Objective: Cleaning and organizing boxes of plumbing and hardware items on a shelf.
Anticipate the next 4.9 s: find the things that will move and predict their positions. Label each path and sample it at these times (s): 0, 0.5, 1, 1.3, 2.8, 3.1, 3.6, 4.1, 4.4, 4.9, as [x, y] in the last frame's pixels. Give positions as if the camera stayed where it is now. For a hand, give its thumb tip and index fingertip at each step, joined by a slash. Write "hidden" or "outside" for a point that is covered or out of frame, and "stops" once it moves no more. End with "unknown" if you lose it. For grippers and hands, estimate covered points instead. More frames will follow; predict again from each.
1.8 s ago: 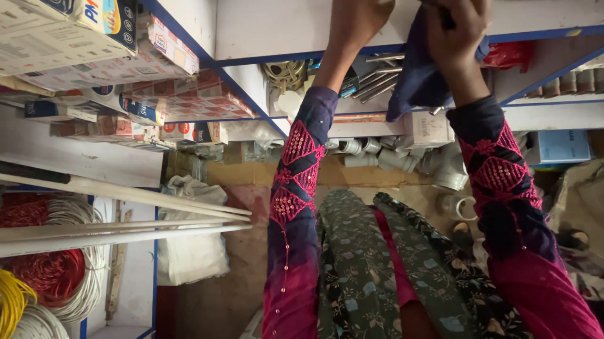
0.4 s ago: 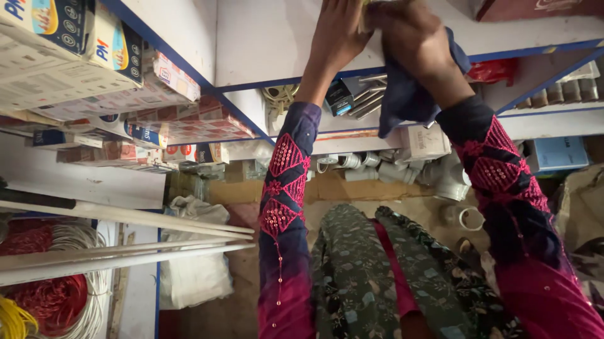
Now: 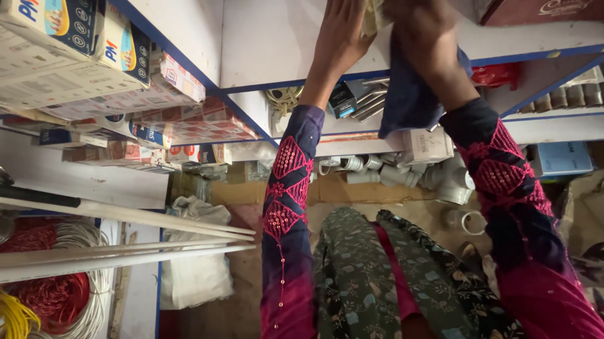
dark blue cloth: [413, 92] [409, 90] [409, 91] [403, 85] hidden [355, 228] [353, 280] [368, 273] [374, 273] [343, 266]
small pale yellow box: [373, 17] [376, 17] [385, 5] [379, 13] outside outside outside outside outside outside
left hand: [378, 30]/outside [372, 31]/outside [368, 33]/outside [370, 31]/outside outside outside outside outside outside outside
right hand: [401, 29]/[391, 20] [405, 20]/[393, 6] [390, 25]/[378, 22] [408, 6]/[411, 2] [369, 134]/[362, 129] [345, 204]/[339, 200] [337, 248]/[331, 244] [356, 245]/[348, 242] [361, 241]/[355, 236] [348, 244]/[343, 238]

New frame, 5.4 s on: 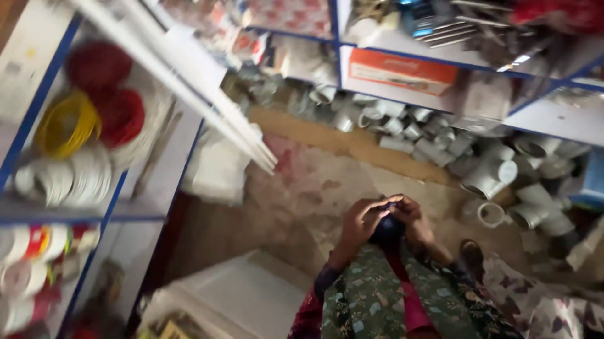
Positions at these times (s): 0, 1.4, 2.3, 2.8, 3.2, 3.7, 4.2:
dark blue cloth: [387, 229] [482, 239] [480, 234] [475, 235] [468, 226] outside outside
right hand: [390, 210]/[386, 204] [518, 231]/[507, 225] [513, 226]/[502, 221] [510, 229]/[502, 222] [506, 215]/[494, 213] outside outside

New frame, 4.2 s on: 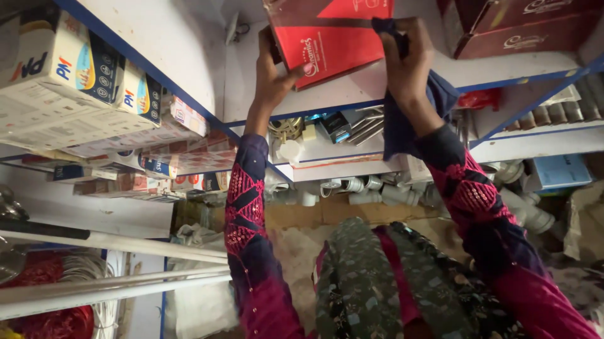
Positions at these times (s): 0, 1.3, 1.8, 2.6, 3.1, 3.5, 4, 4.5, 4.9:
dark blue cloth: [411, 108] [371, 77] [379, 82] [382, 85] [407, 106] [397, 99] [399, 98] [379, 98] [347, 97]
red Ceramics faucet box: [328, 36] [342, 19] [340, 29] [339, 33] [336, 37] [335, 35] [334, 33] [329, 29] [341, 19]
left hand: [312, 65]/[282, 25] [315, 75]/[280, 30] [316, 77]/[282, 27] [306, 64]/[284, 26] [308, 65]/[285, 24] [308, 63]/[284, 23] [306, 62]/[283, 20] [310, 62]/[284, 21] [305, 68]/[280, 27]
right hand: [389, 30]/[398, 26] [301, 54]/[285, 40] [326, 65]/[313, 58] [315, 93]/[306, 91] [392, 41]/[383, 38] [381, 16]/outside [382, 11]/[382, 4] outside [300, 32]/[290, 15]

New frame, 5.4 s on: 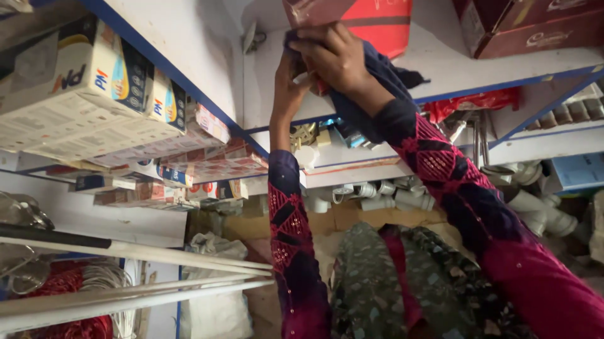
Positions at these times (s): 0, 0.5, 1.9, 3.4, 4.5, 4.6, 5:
dark blue cloth: [376, 89] [391, 109] [399, 117] [374, 169] [412, 122] [381, 149] [427, 126]
red Ceramics faucet box: [359, 28] [348, 34] [354, 44] [392, 57] [392, 49] [386, 47] [371, 56]
left hand: [323, 76]/[304, 42] [323, 74]/[298, 35] [326, 72]/[301, 37] [343, 74]/[331, 47] [352, 71]/[332, 43] [341, 68]/[327, 46] [335, 73]/[318, 49]
right hand: [318, 50]/[305, 39] [400, 25]/[401, 15] [369, 78]/[360, 75] [366, 93]/[352, 84] [373, 96]/[369, 91] [371, 89]/[369, 85] [371, 78]/[366, 72]

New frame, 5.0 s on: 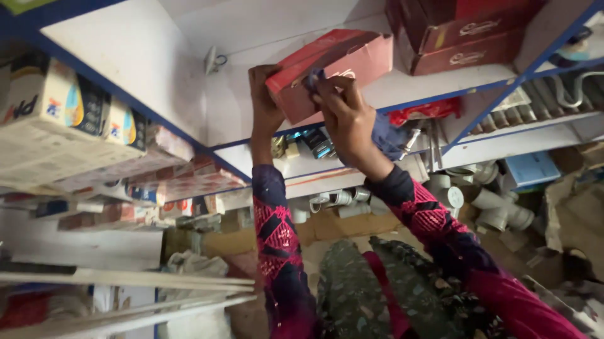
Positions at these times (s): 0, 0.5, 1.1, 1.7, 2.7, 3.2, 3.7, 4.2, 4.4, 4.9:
dark blue cloth: [385, 137] [371, 147] [373, 143] [350, 143] [368, 132] [350, 133] [342, 135] [344, 140] [339, 127] [356, 124]
red Ceramics faucet box: [330, 71] [331, 73] [333, 72] [334, 65] [335, 44] [331, 41] [325, 41] [331, 39] [317, 34] [316, 31]
left hand: [298, 88]/[279, 65] [298, 92]/[281, 70] [302, 96]/[280, 70] [286, 86]/[279, 56] [316, 75]/[284, 43] [310, 75]/[280, 43] [304, 72]/[276, 44] [300, 66]/[274, 40] [301, 68]/[268, 38] [298, 65]/[264, 38]
right hand: [329, 93]/[323, 87] [321, 116]/[314, 111] [322, 109]/[320, 107] [364, 64]/[366, 61] [356, 50]/[350, 43] [368, 36]/[364, 25] [361, 39]/[348, 33] [291, 65]/[273, 50] [351, 31]/[338, 18] [287, 61]/[274, 47]

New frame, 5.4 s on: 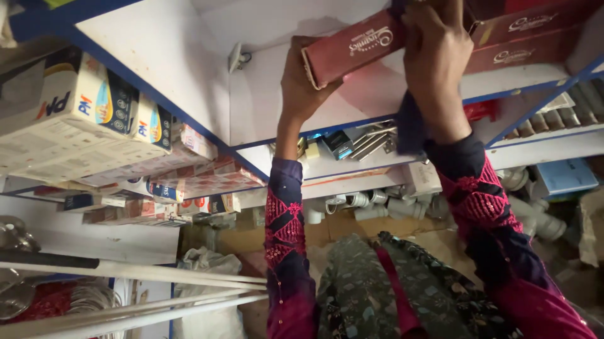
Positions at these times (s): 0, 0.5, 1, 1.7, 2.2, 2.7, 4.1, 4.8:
dark blue cloth: [411, 122] [411, 152] [441, 141] [450, 152] [448, 126] [448, 124] [432, 133] [424, 129]
red Ceramics faucet box: [368, 43] [370, 77] [368, 82] [372, 91] [378, 89] [374, 88] [371, 84] [368, 86]
left hand: [346, 78]/[319, 43] [369, 128]/[353, 89] [371, 145]/[353, 95] [367, 150]/[330, 92] [370, 150]/[324, 92] [371, 147]/[322, 87] [371, 144]/[323, 84] [360, 139]/[352, 133]
right hand: [416, 27]/[410, 18] [426, 84]/[428, 84] [405, 74]/[395, 71] [381, 92]/[358, 88] [358, 86]/[343, 88] [378, 103]/[361, 101] [380, 115]/[356, 111] [414, 49]/[408, 43]

